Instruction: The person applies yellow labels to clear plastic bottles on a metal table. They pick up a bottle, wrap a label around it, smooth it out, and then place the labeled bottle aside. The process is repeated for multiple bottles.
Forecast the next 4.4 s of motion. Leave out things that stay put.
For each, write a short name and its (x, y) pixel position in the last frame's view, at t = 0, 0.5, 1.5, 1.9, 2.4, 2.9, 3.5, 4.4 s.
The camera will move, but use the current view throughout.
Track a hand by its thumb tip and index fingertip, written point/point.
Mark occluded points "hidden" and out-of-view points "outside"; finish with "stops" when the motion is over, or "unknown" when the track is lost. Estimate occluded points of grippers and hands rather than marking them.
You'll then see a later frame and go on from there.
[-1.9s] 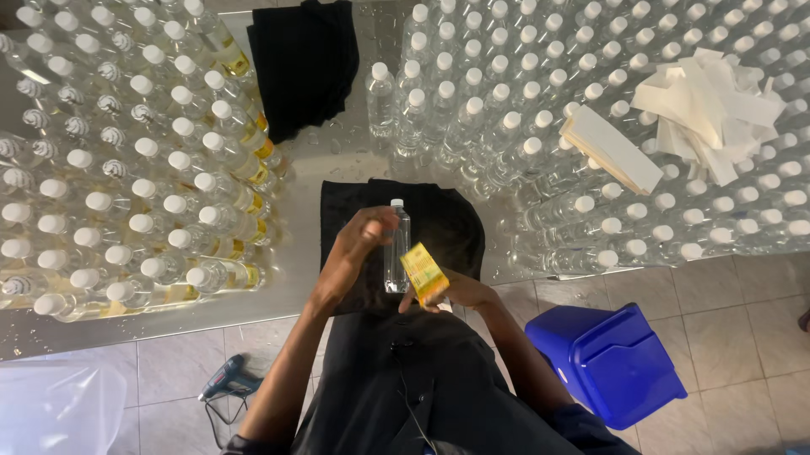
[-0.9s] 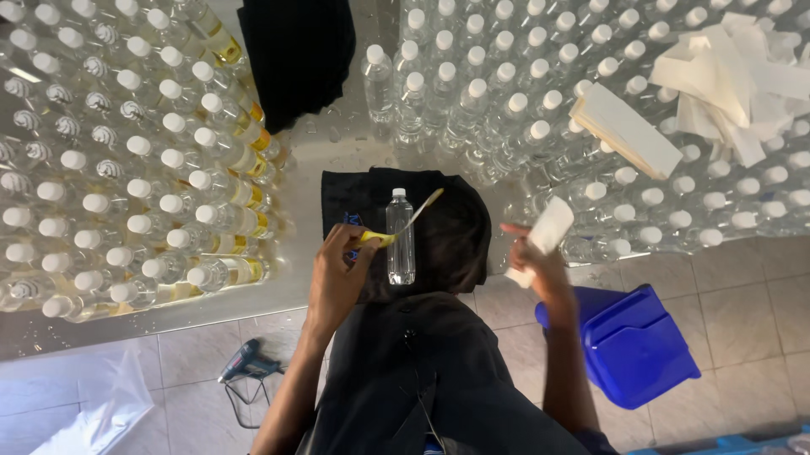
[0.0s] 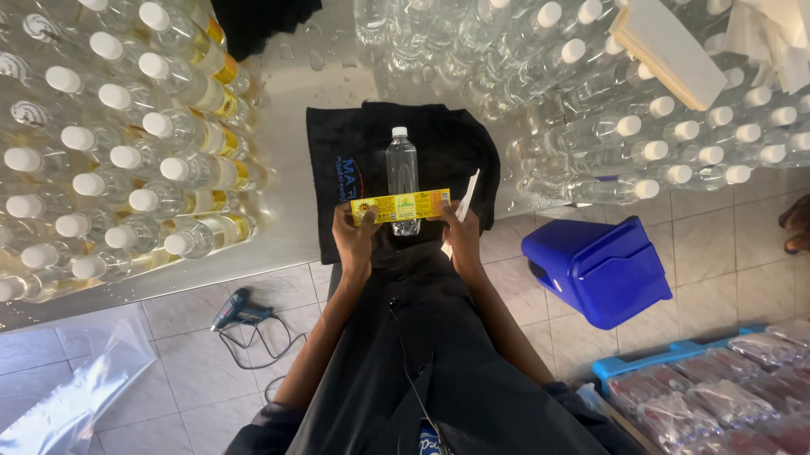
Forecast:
clear plastic bottle with white cap: (402, 182) (402, 182) (402, 182) (398, 179) (392, 177) (405, 167) (311, 276) (241, 297)
yellow bottle label: (400, 206) (402, 209) (397, 210) (392, 206) (388, 199) (400, 202) (362, 237) hidden
white label backing strip: (463, 209) (462, 210) (444, 201) (428, 207) (418, 206) (432, 194) (433, 230) (377, 219)
left hand: (375, 206)/(360, 209) (373, 207)/(361, 210) (370, 207)/(360, 208) (369, 207)/(358, 206) (366, 204)/(355, 206) (390, 223)/(371, 198) (393, 250)/(311, 222) (277, 268)/(232, 273)
right hand: (438, 200)/(441, 208) (441, 205)/(439, 207) (423, 206)/(426, 215) (414, 212)/(420, 198) (396, 207)/(399, 213) (400, 221)/(404, 224) (382, 271)/(402, 183) (362, 244)/(362, 232)

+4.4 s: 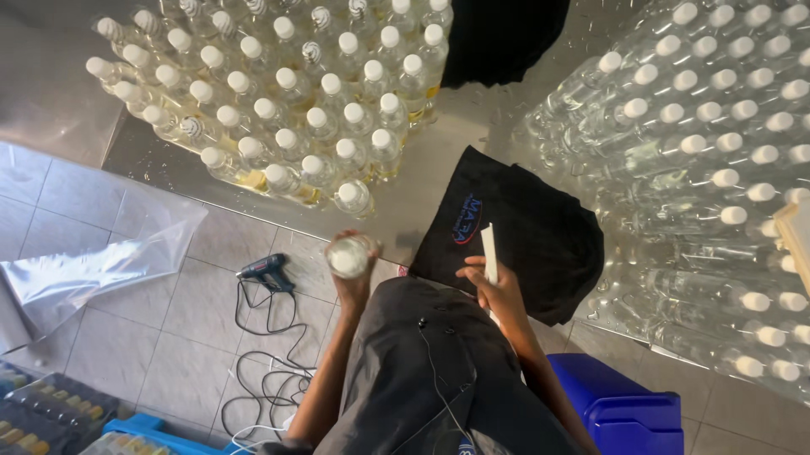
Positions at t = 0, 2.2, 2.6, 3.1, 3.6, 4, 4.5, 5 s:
clear plastic bottle with white cap: (351, 257) hidden hidden (327, 213) stops
clear plastic bottle with white cap: hidden hidden hidden (684, 226) (531, 250) (533, 250) (574, 269) (574, 269)
yellow bottle label: hidden (786, 208) (742, 247) (509, 252) (467, 234) (510, 249) (583, 282) (626, 281)
left hand: (380, 251)/(344, 235) (561, 366)/(573, 322) (679, 296)/(663, 258) (497, 240)/(499, 226) (455, 225)/(459, 225) (505, 240)/(491, 219) (573, 268)/(566, 255) (605, 276)/(605, 274)
right hand: (467, 270)/(467, 261) (771, 218)/outside (741, 253)/(762, 231) (689, 195)/(705, 195) (545, 203)/(555, 217) (549, 201)/(546, 197) (606, 255)/(594, 252) (632, 281)/(637, 268)

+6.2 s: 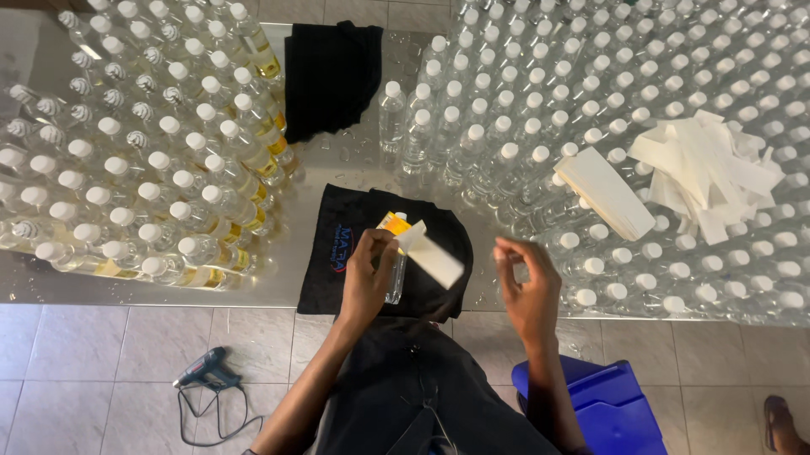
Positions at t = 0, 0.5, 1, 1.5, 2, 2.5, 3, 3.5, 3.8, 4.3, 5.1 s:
yellow bottle label: (421, 250) (424, 286) (425, 256) (424, 277) (444, 246) (490, 242) (458, 243) (405, 256) (390, 269) (393, 282) (393, 282)
white label backing strip: hidden hidden hidden hidden (374, 243) (323, 254) (338, 281) (357, 313) hidden hidden hidden
left hand: (394, 246)/(395, 240) (400, 261)/(402, 257) (402, 274)/(375, 236) (421, 263)/(429, 251) (348, 239)/(347, 231) (280, 224)/(288, 227) (455, 266)/(456, 253) (375, 259)/(379, 263) (358, 268)/(355, 272) (370, 279)/(362, 280) (369, 274)/(364, 277)
right hand: (496, 254)/(495, 242) (425, 260)/(425, 256) (438, 250)/(435, 246) (426, 266)/(421, 265) (485, 244)/(481, 246) (536, 244)/(532, 244) (449, 262)/(449, 249) (437, 249)/(431, 247) (421, 272)/(421, 273) (423, 284)/(423, 289) (422, 283)/(423, 289)

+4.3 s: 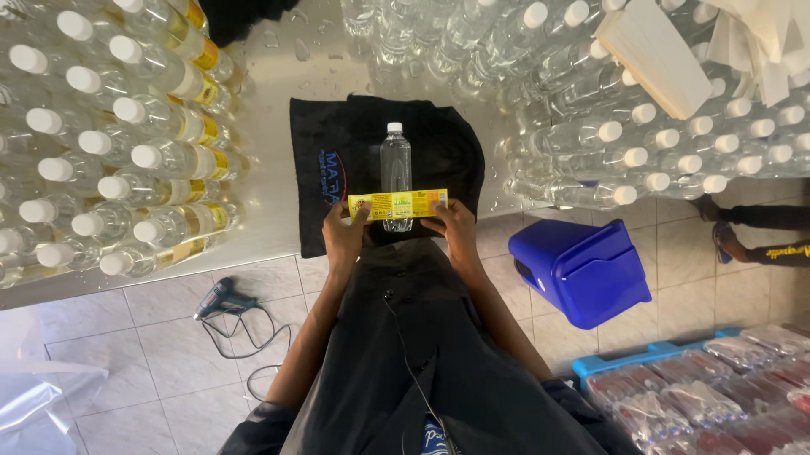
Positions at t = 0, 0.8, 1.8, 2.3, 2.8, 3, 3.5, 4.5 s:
clear plastic bottle with white cap: (396, 178) (396, 178) (396, 178) (396, 178) (396, 178) (396, 178) (388, 172) (413, 193)
yellow bottle label: (397, 205) (397, 204) (386, 204) (390, 206) (387, 208) (386, 206) (380, 194) (399, 227)
white label backing strip: hidden hidden (367, 258) (363, 260) (360, 262) (358, 262) (361, 253) (298, 250)
left hand: (371, 206)/(362, 209) (369, 202)/(362, 203) (364, 199)/(359, 202) (365, 201)/(359, 203) (364, 203)/(358, 206) (361, 203)/(356, 205) (359, 192)/(355, 194) (355, 213)/(350, 213)
right hand: (432, 202)/(432, 206) (431, 200)/(431, 205) (421, 207)/(429, 201) (419, 206)/(426, 195) (409, 220)/(407, 213) (411, 220)/(411, 209) (376, 186)/(384, 190) (421, 224)/(383, 194)

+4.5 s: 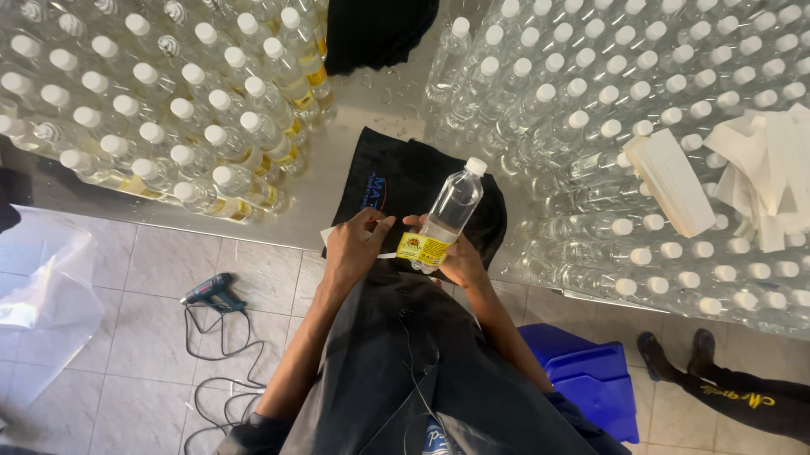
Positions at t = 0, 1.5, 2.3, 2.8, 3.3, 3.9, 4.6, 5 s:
clear plastic bottle with white cap: (449, 215) (425, 169) hidden hidden hidden hidden hidden hidden
yellow bottle label: (424, 248) (417, 182) hidden hidden hidden hidden hidden hidden
white label backing strip: (332, 236) (392, 199) (431, 241) (654, 233) outside hidden hidden hidden
yellow bottle label: hidden hidden hidden hidden hidden (672, 160) (678, 166) (593, 194)
left hand: (392, 222)/(386, 222) (400, 202)/(388, 187) (433, 203)/(438, 196) (623, 252)/(614, 205) (534, 245)/(528, 227) (571, 259)/(569, 247) (549, 253)/(549, 240) (549, 229)/(542, 204)
right hand: (445, 250)/(419, 216) (403, 186)/(430, 156) (431, 241)/(434, 222) (669, 236)/(660, 221) (775, 163)/(808, 132) (676, 177)/(691, 161) (697, 166)/(695, 165) (618, 194)/(612, 187)

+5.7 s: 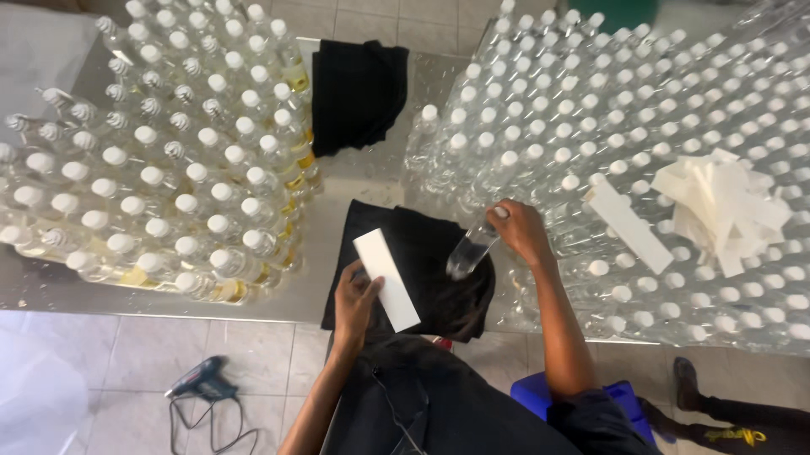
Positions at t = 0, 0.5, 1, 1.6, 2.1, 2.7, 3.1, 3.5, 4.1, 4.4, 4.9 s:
yellow bottle label: (387, 281) (386, 288) (422, 300) (469, 290) (490, 269) (469, 309) (460, 297) (472, 302) (460, 276) (477, 278) (463, 284)
clear plastic bottle with white cap: (475, 246) (418, 282) stops
left hand: (381, 279)/(366, 261) (380, 282)/(378, 267) (406, 269)/(409, 266) (463, 277)/(466, 274) (438, 268)/(443, 270) (446, 285)/(448, 282) (452, 288)/(460, 278) (463, 286)/(463, 278) (385, 258)/(394, 263) (386, 256)/(382, 245) (448, 291)/(451, 264)
right hand: (483, 210)/(491, 213) (429, 226)/(427, 230) (421, 262)/(421, 251) (467, 284)/(471, 270) (512, 283)/(502, 286) (463, 287)/(465, 274) (470, 281)/(468, 273) (469, 288)/(465, 283) (490, 278)/(485, 275) (498, 278)/(496, 276) (480, 284)/(476, 273)

